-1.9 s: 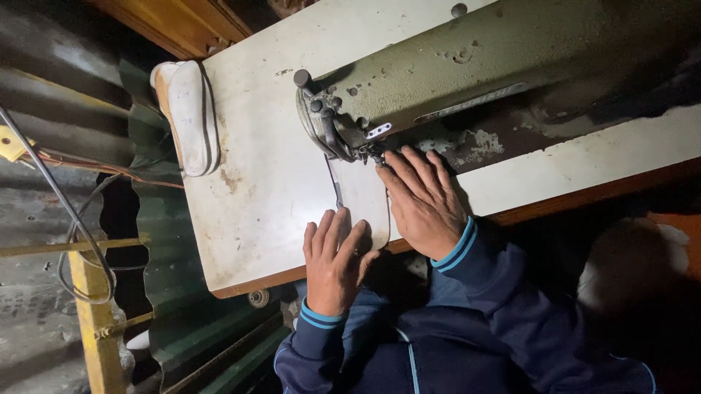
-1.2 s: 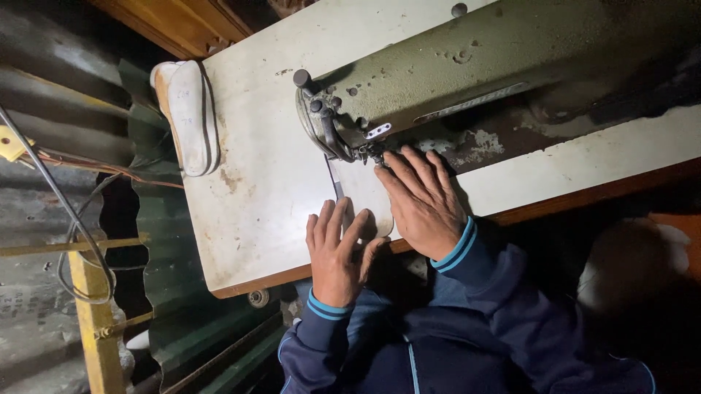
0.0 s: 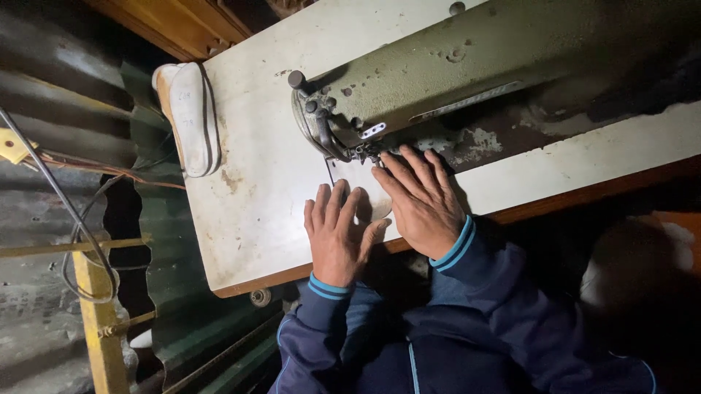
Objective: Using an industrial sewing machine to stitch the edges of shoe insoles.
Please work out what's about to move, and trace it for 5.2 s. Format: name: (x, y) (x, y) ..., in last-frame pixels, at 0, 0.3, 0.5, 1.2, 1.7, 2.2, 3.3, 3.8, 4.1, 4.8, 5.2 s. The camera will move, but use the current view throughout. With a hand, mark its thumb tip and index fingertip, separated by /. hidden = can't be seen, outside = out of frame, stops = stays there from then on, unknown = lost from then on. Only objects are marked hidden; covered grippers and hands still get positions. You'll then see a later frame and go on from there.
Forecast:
white shoe insole: (353, 167) (355, 164) (356, 162) (345, 148) (340, 128) (340, 119) (335, 99) (302, 134) (303, 168) (364, 208) (369, 214)
left hand: (384, 225)/(358, 191) (348, 203)/(336, 174) (364, 209)/(338, 162) (362, 197)/(339, 155) (349, 181)/(337, 143) (341, 170)/(332, 138) (332, 135)/(325, 114) (315, 155)/(300, 130) (321, 198)/(305, 177) (410, 276)/(395, 253) (401, 285)/(386, 255)

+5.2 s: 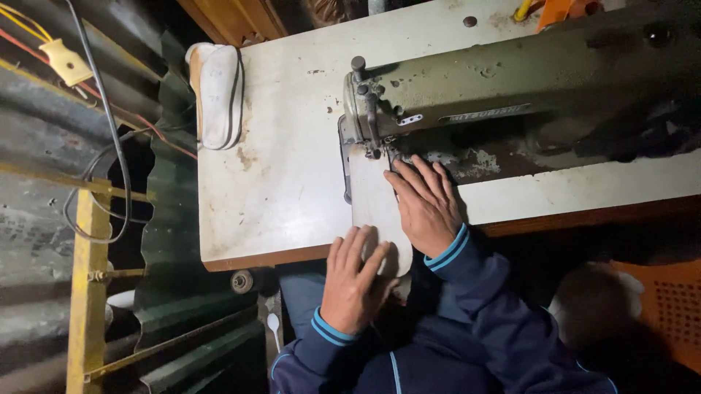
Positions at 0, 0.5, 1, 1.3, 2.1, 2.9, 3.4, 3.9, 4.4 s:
white shoe insole: (377, 206) (375, 205) (374, 201) (374, 198) (374, 192) (372, 186) (371, 184) (371, 181) (376, 176)
left hand: (395, 276)/(387, 243) (391, 275)/(375, 240) (390, 269)/(372, 232) (390, 268)/(372, 229) (386, 261)/(371, 224) (382, 254)/(370, 221) (384, 252)/(369, 217) (386, 247)/(369, 212) (387, 245)/(374, 207)

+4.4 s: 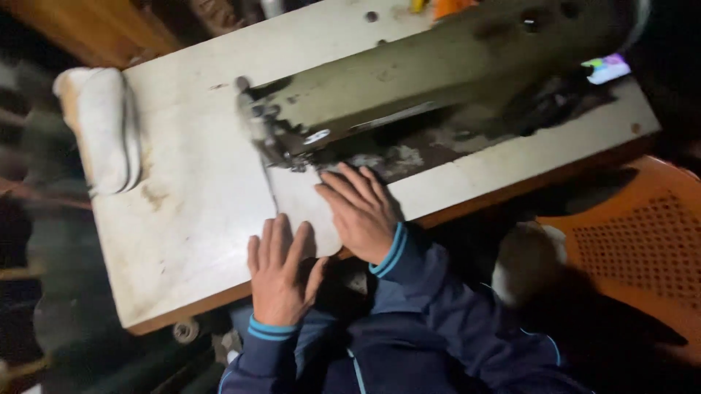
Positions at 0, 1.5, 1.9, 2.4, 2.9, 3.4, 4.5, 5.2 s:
white shoe insole: (300, 193) (300, 188) (297, 185) (290, 181) (291, 180) (294, 178) (293, 144) (288, 135)
sewing machine handwheel: (633, 17) (633, 17) (633, 17) (633, 17) (633, 17) (633, 17) (592, 45) (589, 49)
left hand: (326, 261)/(305, 225) (325, 252)/(300, 217) (329, 248)/(300, 216) (318, 239)/(290, 205) (316, 234)/(294, 200) (319, 232)/(294, 196) (303, 214)/(279, 180) (301, 214)/(279, 181)
right hand: (334, 207)/(316, 186) (337, 207)/(322, 191) (334, 205)/(320, 188) (324, 207)/(314, 189) (326, 203)/(318, 184) (332, 206)/(323, 185) (591, 93)/(587, 97) (587, 95)/(589, 89)

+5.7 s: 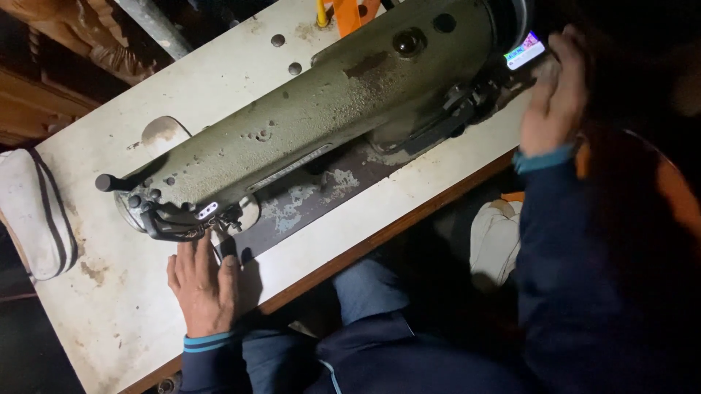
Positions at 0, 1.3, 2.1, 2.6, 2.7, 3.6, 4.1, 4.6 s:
white shoe insole: (202, 177) (212, 255) (234, 276) (237, 269) (235, 268) (230, 250) (228, 241) (223, 230)
left hand: (230, 260)/(207, 233) (231, 284)/(218, 266) (272, 358)/(249, 331) (270, 338)/(243, 316) (268, 334)/(241, 313) (259, 314)/(235, 294) (262, 305)/(235, 283) (259, 288)/(232, 266)
right hand: (548, 69)/(553, 37) (333, 227)/(323, 218) (274, 258)/(263, 246) (273, 256)/(259, 246) (274, 256)/(259, 247) (277, 256)/(256, 249) (273, 257)/(256, 246) (276, 253)/(260, 237)

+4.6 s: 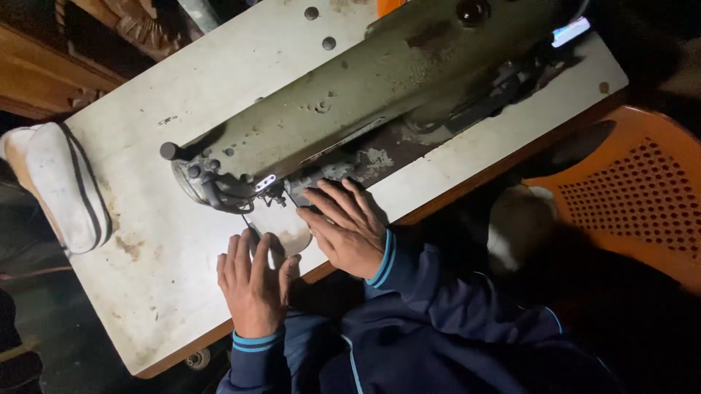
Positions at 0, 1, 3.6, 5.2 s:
white shoe insole: (261, 202) (237, 177) (220, 151) (219, 153)
left hand: (293, 261)/(267, 239) (268, 238)/(248, 218) (245, 173)/(210, 147) (246, 172)/(202, 148)
right hand: (313, 226)/(298, 210) (296, 223)/(294, 200) unknown

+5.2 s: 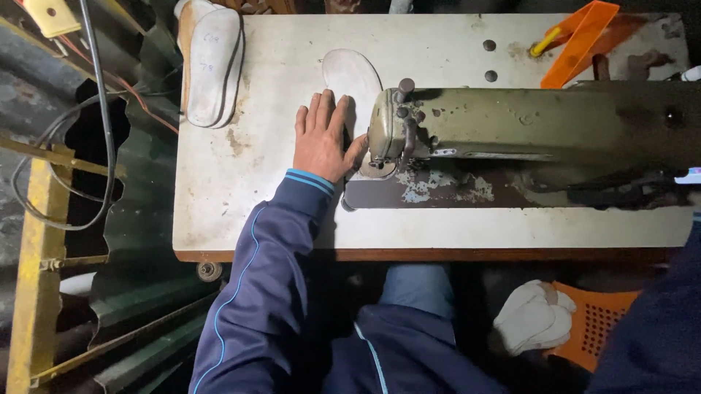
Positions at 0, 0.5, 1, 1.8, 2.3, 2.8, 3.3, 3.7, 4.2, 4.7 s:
white shoe insole: (357, 109) (352, 108) (351, 103) (333, 108) (334, 104) (329, 97) (325, 112) (338, 109) stops
left hand: (369, 137)/(345, 98) (366, 135)/(344, 99) (363, 139)/(355, 102) (348, 145)/(338, 112) (354, 143)/(349, 101) (329, 143)/(340, 117) (356, 149)/(357, 117) (357, 148)/(350, 109) (364, 148)/(353, 108) (369, 150)/(353, 105)

